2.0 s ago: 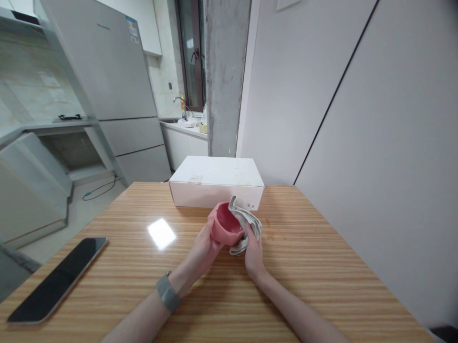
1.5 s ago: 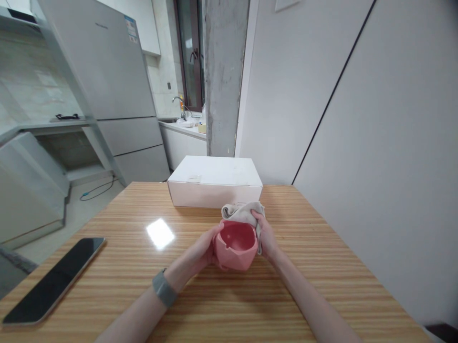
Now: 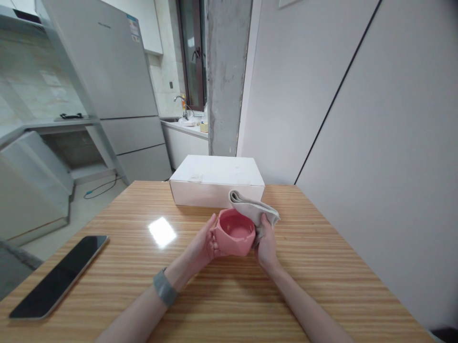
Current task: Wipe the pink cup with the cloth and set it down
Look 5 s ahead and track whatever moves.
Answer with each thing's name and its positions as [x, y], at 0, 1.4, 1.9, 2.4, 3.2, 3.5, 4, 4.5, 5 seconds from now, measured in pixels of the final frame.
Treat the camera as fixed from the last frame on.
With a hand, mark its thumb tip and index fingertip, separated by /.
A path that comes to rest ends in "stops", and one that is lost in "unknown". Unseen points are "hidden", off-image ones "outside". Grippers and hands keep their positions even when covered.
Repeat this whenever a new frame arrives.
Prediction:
pink faceted cup: [235, 232] [224, 221] [226, 223] [227, 227] [230, 231] [220, 221] [213, 215] [237, 225] [287, 229]
light grey cloth: [255, 212] hidden [241, 246] [244, 246] [248, 228] [244, 235] [277, 260] [306, 289] [326, 292]
left hand: [217, 217]/[231, 228] [222, 222]/[217, 211] [230, 240]/[214, 203] [235, 252]/[217, 202] [238, 260]/[218, 208] [230, 240]/[207, 204] [211, 216]/[204, 209] [243, 233]/[228, 211] [302, 243]/[282, 213]

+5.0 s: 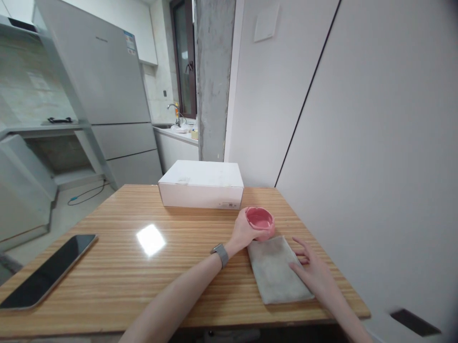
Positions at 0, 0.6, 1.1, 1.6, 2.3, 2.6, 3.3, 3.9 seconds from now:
left hand: [270, 234]/[256, 210] [271, 234]/[258, 209] [216, 257]/[217, 265] [201, 272]/[201, 279] stops
right hand: [293, 262]/[293, 240] [300, 263]/[299, 242] [227, 266]/[226, 272] [212, 272]/[210, 283] stops

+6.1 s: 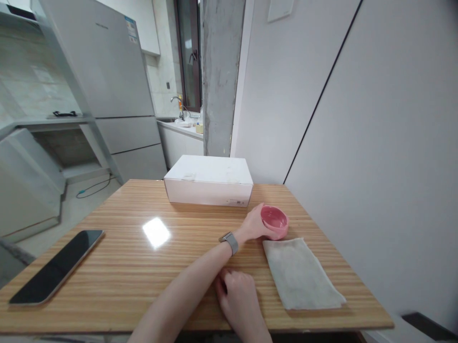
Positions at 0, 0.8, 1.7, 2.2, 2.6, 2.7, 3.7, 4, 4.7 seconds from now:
pink faceted cup: [274, 222] [164, 208] [163, 209] stops
light grey cloth: [301, 273] [301, 273] [301, 273] [214, 280] [127, 279] [125, 279] [117, 279] stops
left hand: [283, 240]/[272, 207] [171, 212]/[151, 197] [171, 213]/[145, 195] [195, 275]/[200, 257] [117, 271]/[124, 254] [114, 272]/[121, 256] [205, 276]/[206, 284] stops
right hand: [223, 277]/[219, 285] [222, 274]/[218, 286] [286, 294]/[285, 281] [191, 314]/[183, 301] [247, 293]/[244, 282] [251, 290]/[249, 280] [222, 273]/[220, 284] stops

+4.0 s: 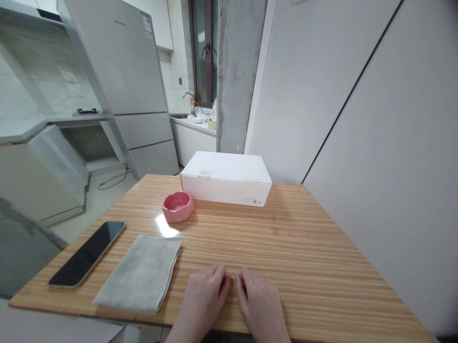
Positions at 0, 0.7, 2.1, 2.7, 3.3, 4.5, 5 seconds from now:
pink faceted cup: [178, 207] [178, 207] [221, 211] [224, 213] [227, 214] [228, 212] [233, 212]
light grey cloth: [141, 273] [141, 273] [141, 273] [141, 273] [139, 290] [280, 257] [253, 210]
left hand: [223, 276]/[224, 284] [222, 275]/[224, 285] [227, 223]/[215, 198] unknown
right hand: [239, 276]/[239, 288] [240, 276]/[239, 288] [241, 274]/[241, 288] [241, 275]/[241, 289] [241, 276]/[242, 290] [288, 250]/[283, 242] [250, 204]/[247, 200]

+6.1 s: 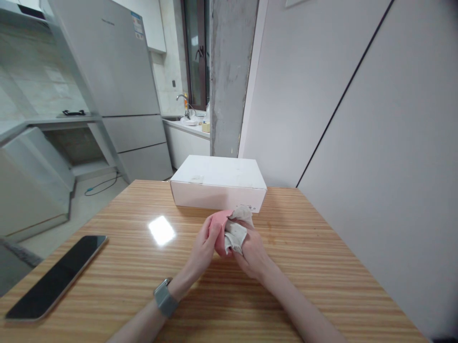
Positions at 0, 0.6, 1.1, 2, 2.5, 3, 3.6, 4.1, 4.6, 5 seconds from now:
pink faceted cup: [223, 232] [210, 247] [227, 226] [218, 237] [220, 229] [220, 229] [220, 229] [214, 219] [225, 229] [217, 222]
light grey cloth: [238, 231] [226, 251] [244, 232] [234, 243] [235, 231] [231, 240] [246, 222] [241, 225] [247, 228] [241, 229]
left hand: [219, 221]/[224, 215] [217, 217]/[230, 229] [222, 226]/[232, 213] [215, 216]/[229, 222] [211, 216]/[224, 218] unknown
right hand: [227, 246]/[217, 231] [219, 271]/[205, 257] [234, 244]/[224, 230] [225, 259]/[215, 245] [226, 242]/[216, 230] [227, 244]/[220, 242] [248, 215]/[236, 213] [243, 221]/[235, 218] [247, 217]/[235, 215] [241, 222]/[232, 215]

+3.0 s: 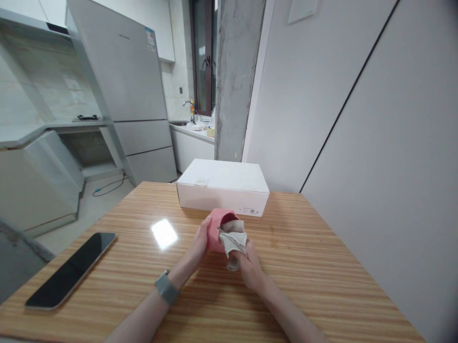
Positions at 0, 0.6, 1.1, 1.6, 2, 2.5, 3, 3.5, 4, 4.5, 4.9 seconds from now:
pink faceted cup: [224, 231] [224, 231] [218, 221] [229, 231] [220, 224] [229, 230] [216, 217] [230, 225] [222, 222] [225, 231] [227, 234]
light grey cloth: [234, 240] [248, 224] [244, 227] [249, 230] [244, 231] [250, 226] [241, 233] [246, 247] [248, 227] [246, 229] [245, 231]
right hand: [230, 245]/[224, 243] [251, 218]/[240, 216] [246, 224]/[238, 220] [250, 220]/[238, 218] [244, 224]/[235, 217] [249, 222]/[240, 216] [245, 226]/[236, 220] [245, 222]/[235, 216] [249, 227]/[245, 219] unknown

